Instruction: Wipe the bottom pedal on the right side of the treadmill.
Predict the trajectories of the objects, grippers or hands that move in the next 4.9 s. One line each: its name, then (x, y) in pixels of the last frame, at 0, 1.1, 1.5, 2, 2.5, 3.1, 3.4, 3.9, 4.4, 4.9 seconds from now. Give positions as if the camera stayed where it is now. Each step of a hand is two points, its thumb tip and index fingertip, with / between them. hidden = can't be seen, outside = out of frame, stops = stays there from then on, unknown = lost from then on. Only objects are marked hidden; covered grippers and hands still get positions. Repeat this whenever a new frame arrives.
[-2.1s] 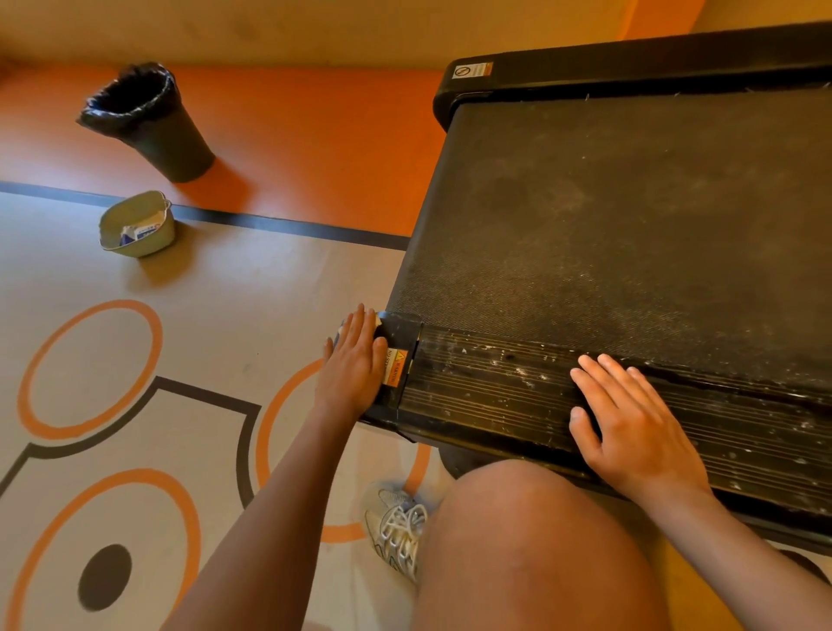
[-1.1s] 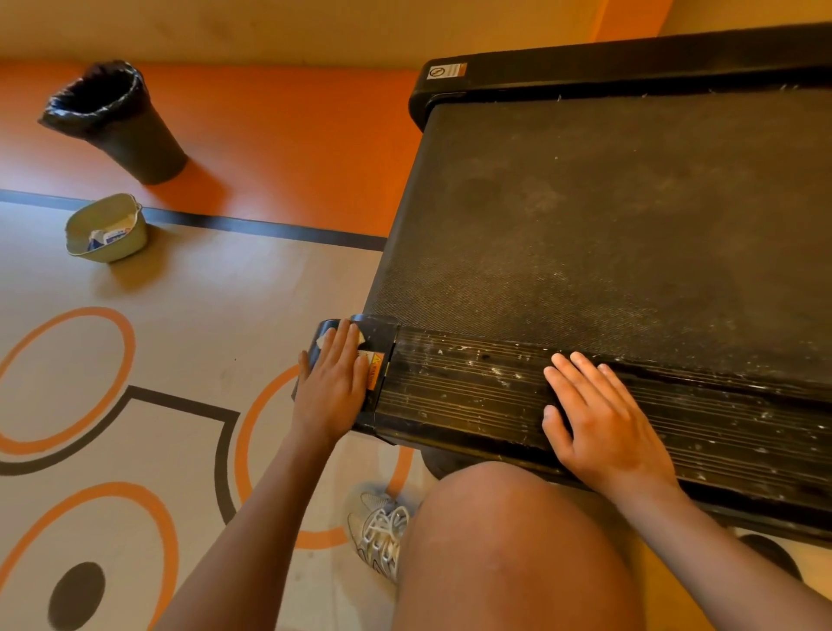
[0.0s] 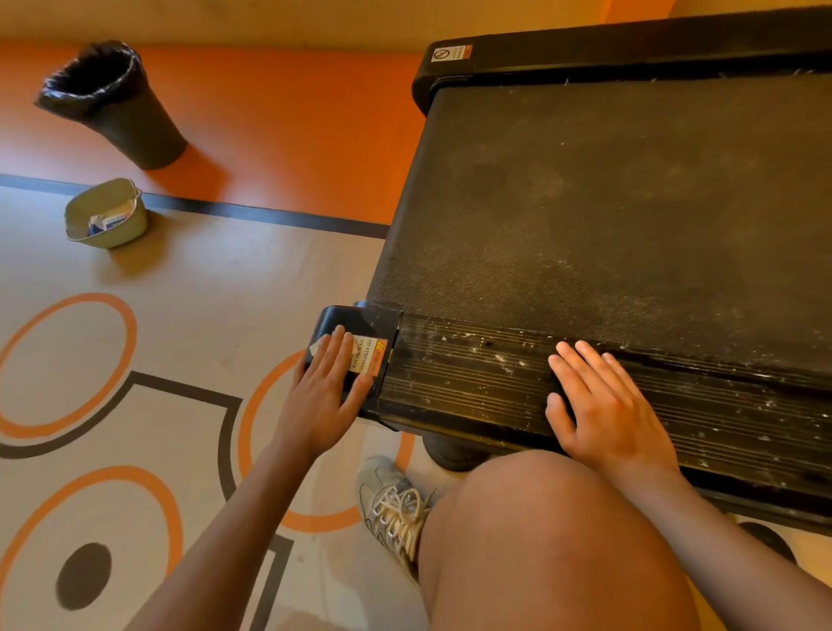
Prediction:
small folded white wipe: (330, 350) (345, 359) (368, 318) (359, 358) (376, 330) (380, 341) (375, 370) (390, 342) (399, 346) (391, 377)
left hand: (365, 372)/(348, 332) (377, 389)/(361, 342) (400, 339)/(383, 300) (386, 390)/(374, 343) (405, 355)/(390, 316) (408, 369)/(395, 326) (404, 402)/(387, 354) (422, 371)/(405, 327) (428, 377)/(413, 333) (418, 410)/(404, 362)

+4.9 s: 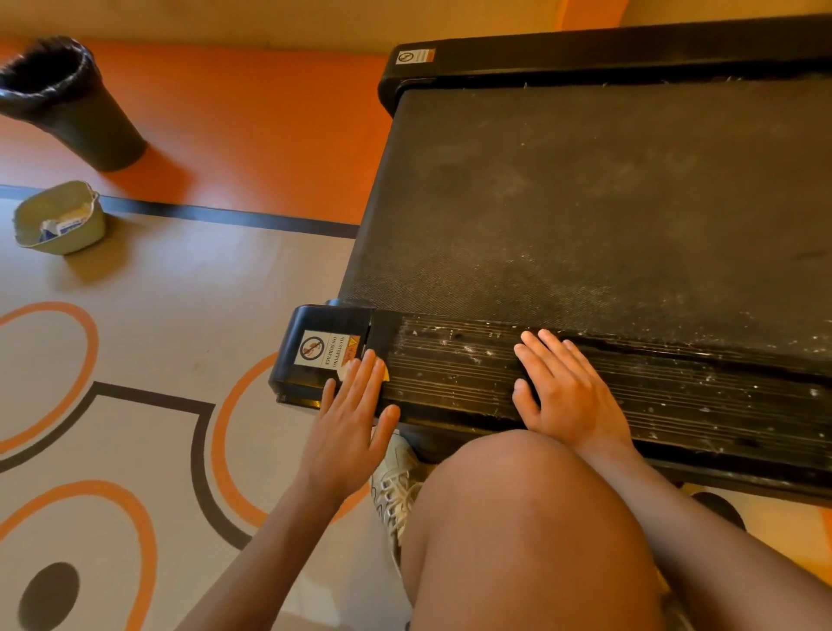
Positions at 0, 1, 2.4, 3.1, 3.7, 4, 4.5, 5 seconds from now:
small folded white wipe: (364, 372) (387, 316) (379, 369) (381, 381) (405, 332) (398, 336) (401, 356) (410, 356)
left hand: (391, 403)/(376, 357) (411, 337)/(400, 303) (398, 398)/(393, 356) (404, 409)/(394, 368) (428, 356)/(420, 320) (425, 354)/(413, 321) (428, 379)/(415, 342) (437, 379)/(424, 342)

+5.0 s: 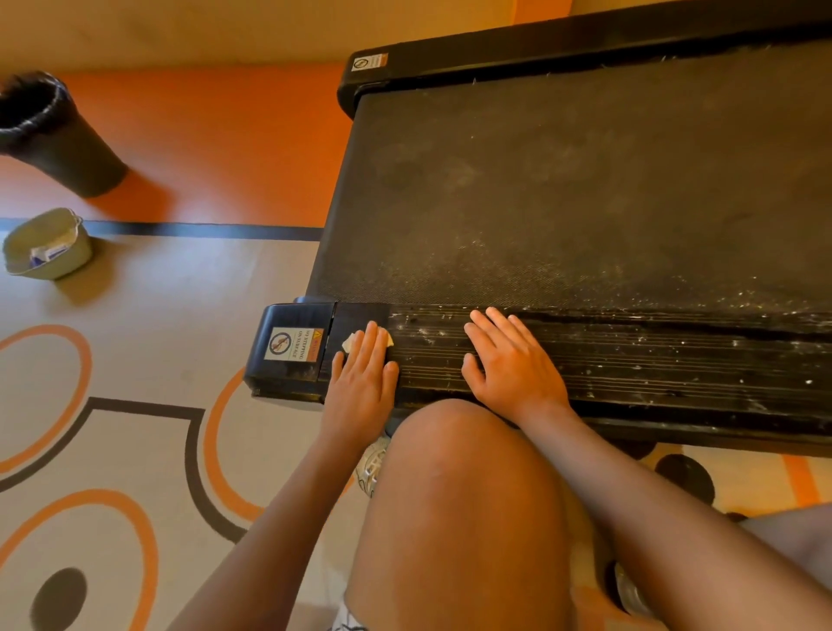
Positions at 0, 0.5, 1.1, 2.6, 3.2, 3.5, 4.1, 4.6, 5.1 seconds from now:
small folded white wipe: (368, 342) (375, 312) (372, 314) (389, 318) (390, 328) (382, 360) (385, 357) (383, 365) (386, 368)
left hand: (393, 361)/(381, 328) (401, 327)/(390, 298) (397, 329)/(387, 300) (418, 334)/(403, 304) (413, 349)/(405, 315) (407, 385)/(398, 347) (409, 378)/(400, 344) (407, 386)/(398, 351) (412, 392)/(402, 354)

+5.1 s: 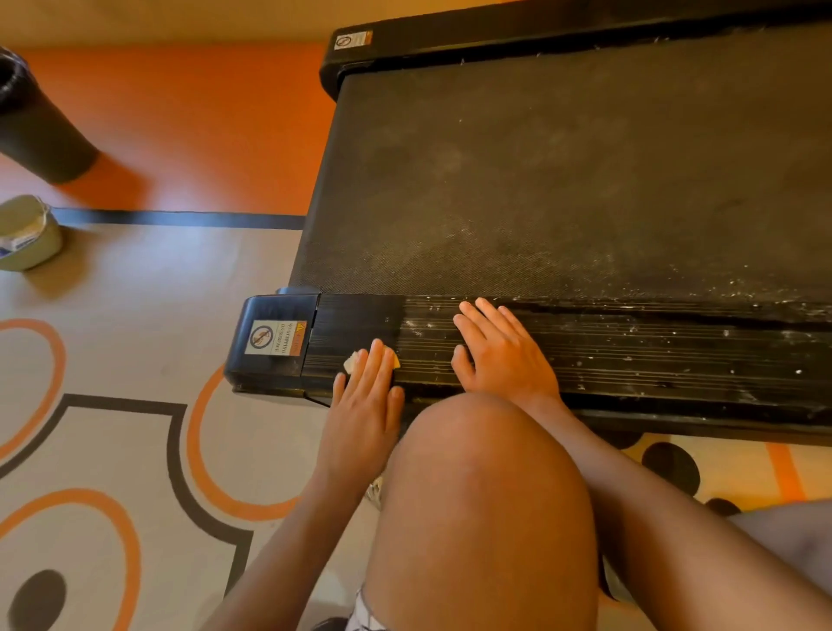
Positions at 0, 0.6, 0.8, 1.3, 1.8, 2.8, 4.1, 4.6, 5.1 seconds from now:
small folded white wipe: (372, 362) (393, 310) (396, 310) (402, 335) (403, 331) (416, 310) (436, 310) (441, 302) (440, 330)
left hand: (399, 386)/(389, 347) (417, 331)/(409, 296) (419, 332)/(411, 297) (429, 361)/(422, 324) (428, 355)/(421, 321) (440, 333)/(432, 298) (461, 334)/(453, 299) (468, 321)/(457, 288) (464, 353)/(459, 317)
right hand: (459, 344)/(459, 319) (546, 336)/(541, 310) (608, 340)/(607, 320) stops

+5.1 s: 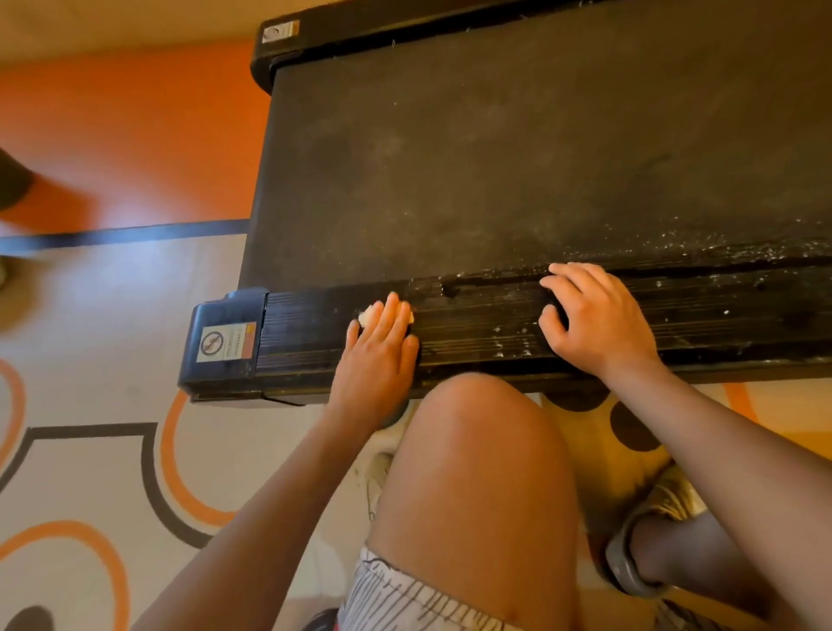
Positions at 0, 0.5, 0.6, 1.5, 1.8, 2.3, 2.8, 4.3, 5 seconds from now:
small folded white wipe: (386, 315) (390, 338) (393, 313) (406, 319) (409, 309) (373, 348) (333, 350) (422, 301) (420, 335)
left hand: (411, 334)/(404, 300) (418, 362)/(408, 326) (420, 331)/(408, 299) (434, 343)/(421, 304) (436, 329)/(423, 294) (399, 370)/(388, 333) (356, 368)/(343, 336) (455, 328)/(440, 290) (450, 362)/(440, 324)

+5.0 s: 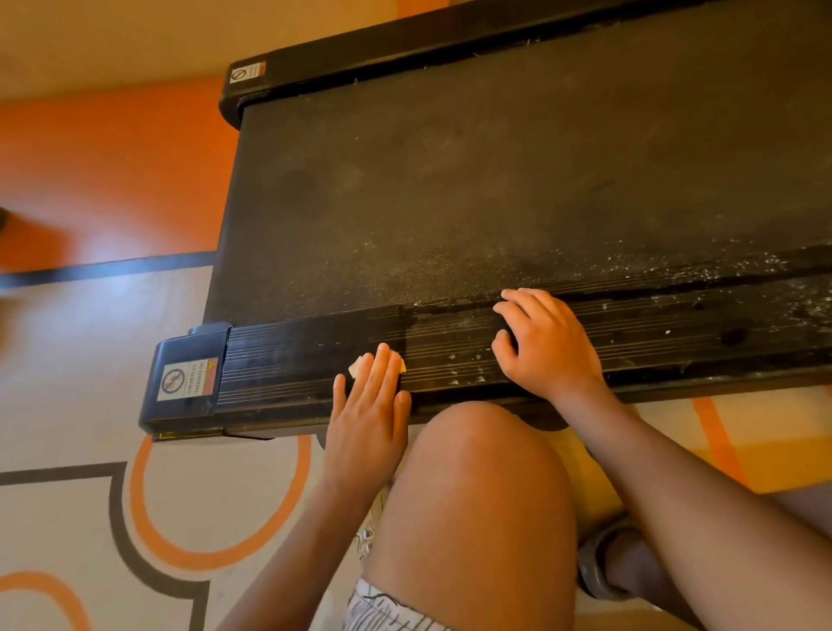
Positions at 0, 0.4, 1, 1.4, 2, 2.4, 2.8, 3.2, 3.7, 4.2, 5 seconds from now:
small folded white wipe: (377, 366) (385, 350) (392, 346) (401, 306) (411, 315) (409, 365) (419, 315) (419, 333) (422, 364) (430, 354) (443, 336)
left hand: (406, 392)/(398, 353) (417, 372)/(404, 335) (424, 376)/(411, 334) (431, 321)/(418, 291) (439, 336)/(426, 301) (438, 401)/(426, 354) (453, 346)/(435, 303) (462, 364)/(437, 317) (465, 422)/(440, 352) (468, 419)/(449, 344) (469, 373)/(462, 324)

